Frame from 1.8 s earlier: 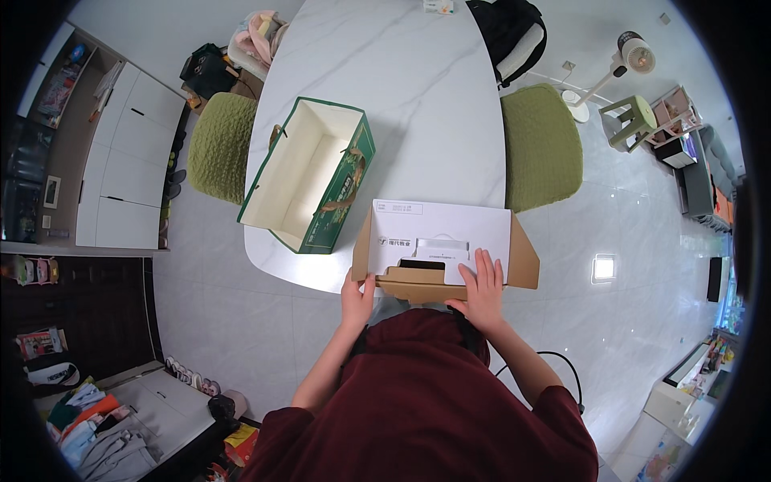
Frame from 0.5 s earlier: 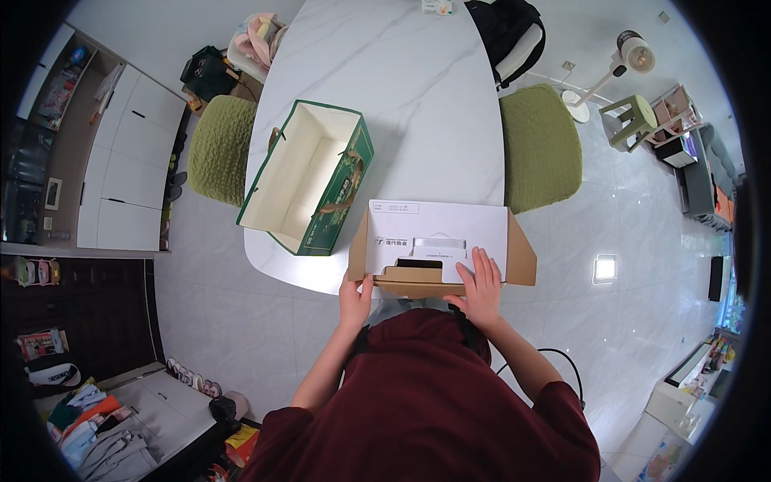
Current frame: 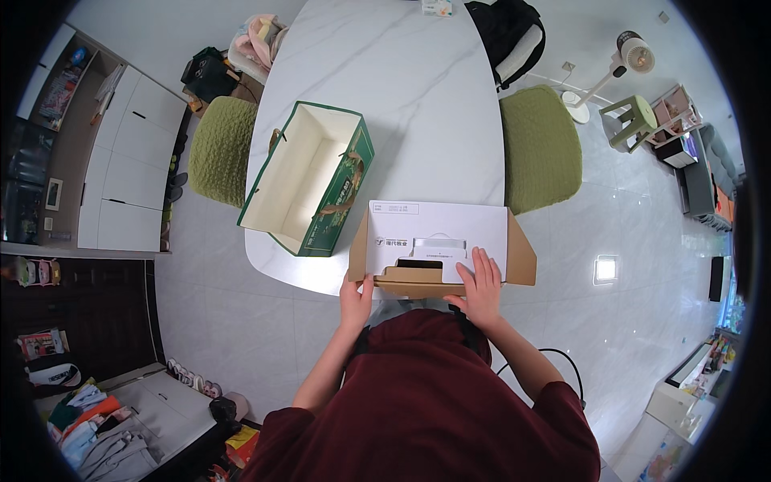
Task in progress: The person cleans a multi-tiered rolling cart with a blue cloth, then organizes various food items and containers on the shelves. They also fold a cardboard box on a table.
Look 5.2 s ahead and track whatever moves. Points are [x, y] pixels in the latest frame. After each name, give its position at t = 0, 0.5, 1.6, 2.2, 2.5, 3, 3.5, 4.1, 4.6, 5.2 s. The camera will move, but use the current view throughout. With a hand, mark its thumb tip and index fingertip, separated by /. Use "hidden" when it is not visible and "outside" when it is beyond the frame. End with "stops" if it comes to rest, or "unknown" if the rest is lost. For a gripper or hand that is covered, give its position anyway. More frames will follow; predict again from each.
left hand: [368, 276]/[367, 269] [369, 276]/[367, 269] [371, 273]/[369, 267] [375, 273]/[366, 258] [384, 272]/[372, 254] [378, 269]/[373, 260] [377, 271]/[377, 272] [375, 269]/[372, 261] stops
right hand: [449, 299]/[461, 265] [448, 298]/[462, 265] [450, 284]/[461, 249] [448, 247]/[442, 237] [457, 193]/[452, 185] [454, 99]/[450, 95] [433, 314]/[432, 301] [436, 217]/[435, 182] [418, 218]/[427, 177] [421, 218]/[429, 192]

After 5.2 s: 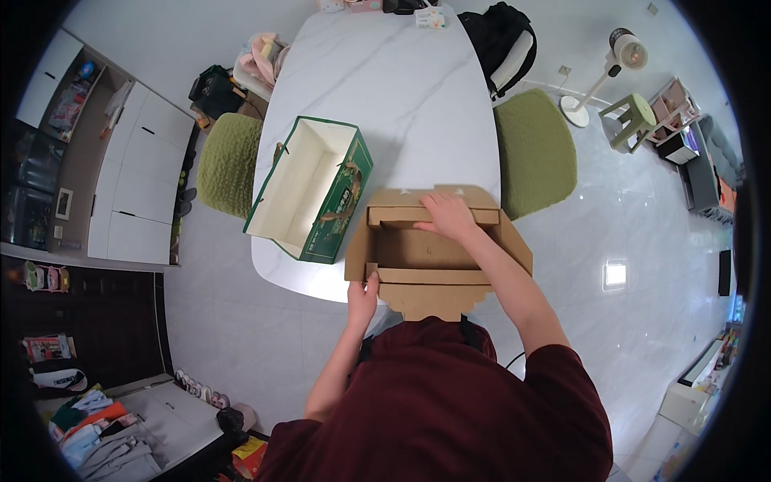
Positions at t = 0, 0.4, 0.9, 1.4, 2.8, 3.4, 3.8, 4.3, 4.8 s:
white and brown cardboard box: [434, 245] [434, 238] [438, 234] [440, 235] hidden hidden [364, 171] stops
brown slotted cardboard insert: [428, 251] [428, 251] [428, 251] [432, 247] [461, 180] [494, 187] [612, 294] [646, 386] [672, 398]
left hand: [375, 273]/[373, 269] [376, 273]/[372, 266] [376, 275]/[370, 266] [377, 275]/[371, 265] [330, 234]/[344, 217] [358, 232]/[353, 220] [465, 273]/[459, 256] [589, 323]/[597, 295] [670, 370]/[680, 349]
right hand: [418, 224]/[425, 199] [419, 295]/[420, 261] [423, 289]/[427, 269] [431, 278]/[426, 257] [556, 199]/[545, 176] [597, 246]/[590, 230] [617, 368]/[619, 353] [623, 428]/[624, 417] [628, 431]/[633, 428]

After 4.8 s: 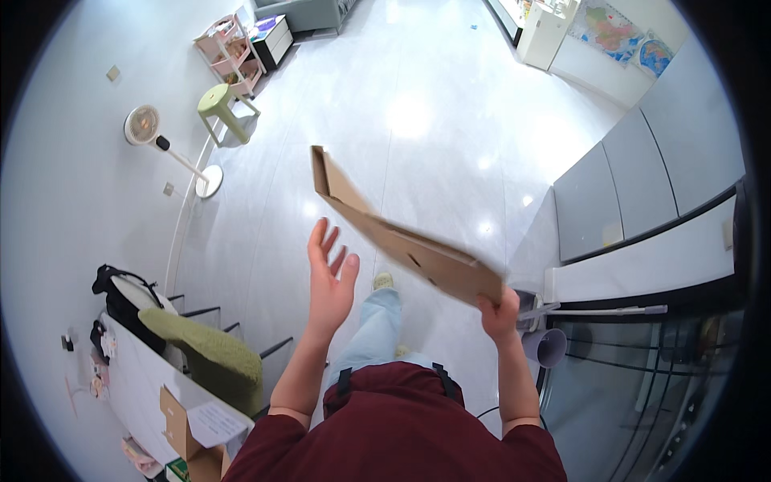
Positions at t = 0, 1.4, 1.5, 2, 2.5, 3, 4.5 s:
brown slotted cardboard insert: [404, 243] [475, 26] [474, 24] [482, 16] [496, 8] outside outside
left hand: [347, 253]/[323, 220] [465, 13]/[466, 20] [466, 13]/[466, 20] [488, 8]/[479, 11] [503, 2]/[492, 3] outside outside
right hand: [475, 293]/[474, 283] [485, 14]/[487, 8] [484, 12]/[487, 9] [496, 8]/[501, 9] [508, 3]/[513, 7] outside/[517, 1] outside

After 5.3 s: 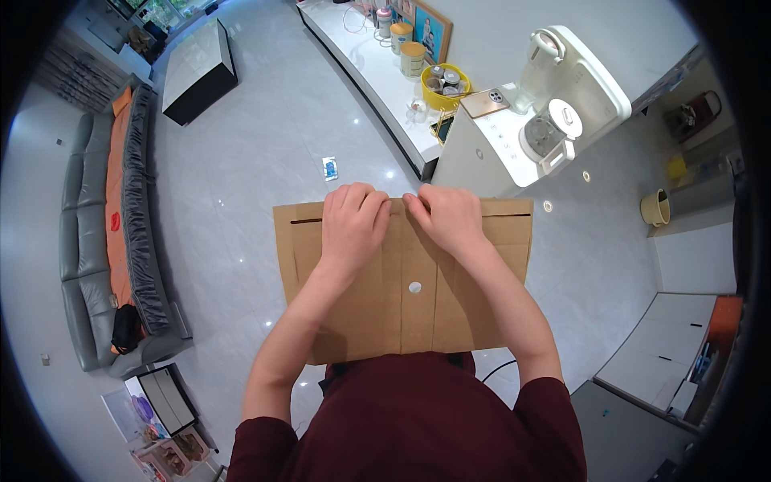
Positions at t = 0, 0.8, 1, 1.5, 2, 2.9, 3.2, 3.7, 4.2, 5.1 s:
brown slotted cardboard insert: [407, 282] [407, 278] [405, 278] [402, 281] [398, 284] [391, 284] [387, 286] [354, 293] [326, 293] [366, 304]
left hand: [384, 204]/[385, 200] [401, 198]/[378, 206] [395, 201]/[371, 211] [390, 202]/[364, 219] [380, 210]/[362, 227] [390, 243]/[346, 252] [384, 255]/[341, 251] [352, 279]/[298, 281] [295, 315]/[251, 309] [319, 303]/[272, 317]
right hand: [409, 196]/[430, 210] [405, 201]/[429, 206] [402, 201]/[426, 206] [400, 193]/[421, 210] [396, 195]/[417, 213] [387, 194]/[406, 210] [383, 197]/[404, 212] [345, 203]/[365, 215] [311, 207]/[332, 216] [300, 249]/[322, 249]

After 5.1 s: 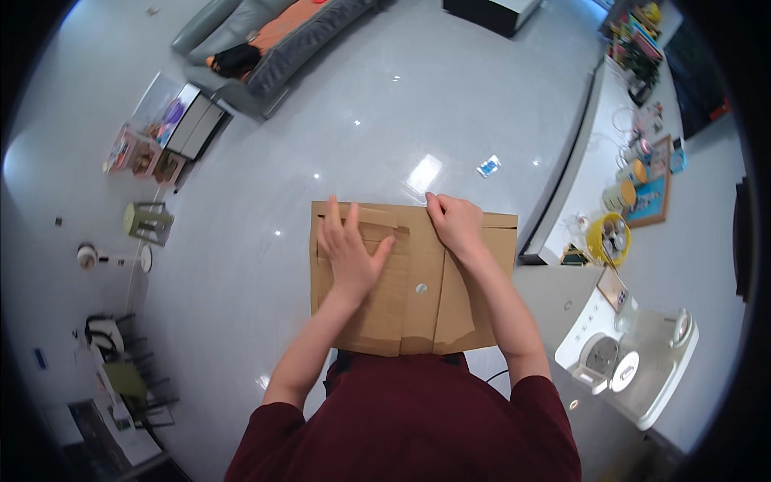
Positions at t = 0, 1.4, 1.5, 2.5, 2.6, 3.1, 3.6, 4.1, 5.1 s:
brown slotted cardboard insert: [412, 281] [201, 384] [195, 388] [158, 405] [154, 408] [145, 412] [133, 409] [132, 417] [142, 437]
left hand: [392, 239]/[357, 205] [222, 402]/[222, 396] [216, 406]/[215, 400] [162, 422]/[166, 418] [157, 424]/[161, 421] [147, 428]/[150, 426] [134, 421]/[138, 418] [134, 427]/[137, 427] [145, 450]/[148, 449]
right hand: [429, 195]/[438, 215] [199, 405]/[189, 405] [187, 393]/[173, 393] [156, 407]/[149, 402] [153, 410]/[146, 404] [133, 398]/[126, 388] [128, 415]/[129, 414] [128, 421]/[132, 419] [130, 431]/[131, 429]

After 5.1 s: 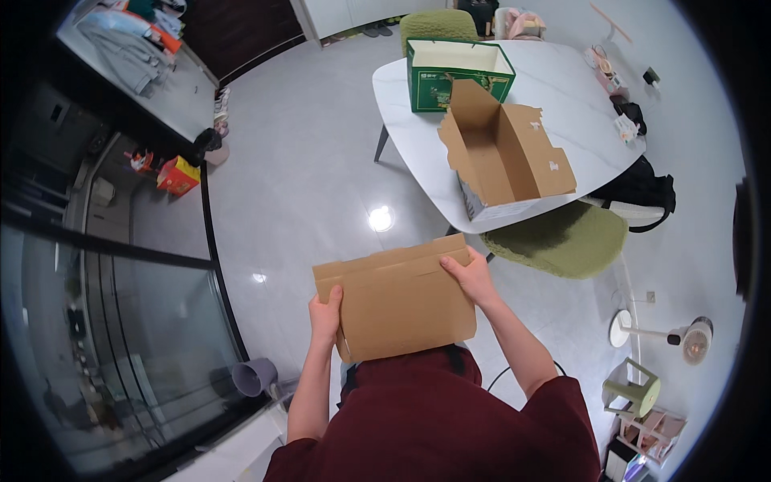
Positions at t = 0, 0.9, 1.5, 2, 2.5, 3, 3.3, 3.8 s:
brown slotted cardboard insert: [398, 301] [452, 151] [542, 117] [457, 40] [456, 75] [459, 85] [457, 88] [459, 68]
green paper gift bag: [455, 72] [455, 72] [455, 72] [447, 78] [440, 83] [437, 80] [440, 81] [451, 68]
left hand: [338, 284]/[341, 286] [409, 95]/[411, 102] [417, 67]/[412, 53] [404, 68]/[408, 52] [405, 66]/[407, 52] [403, 66]/[410, 53] [403, 66]/[411, 53] [416, 51]/[421, 38]
right hand: [442, 260]/[444, 249] [498, 172]/[511, 173] [571, 168]/[582, 178] [480, 47]/[490, 39] [486, 74]/[494, 84] [488, 74]/[492, 89] [485, 88]/[501, 96] [480, 114]/[502, 117]

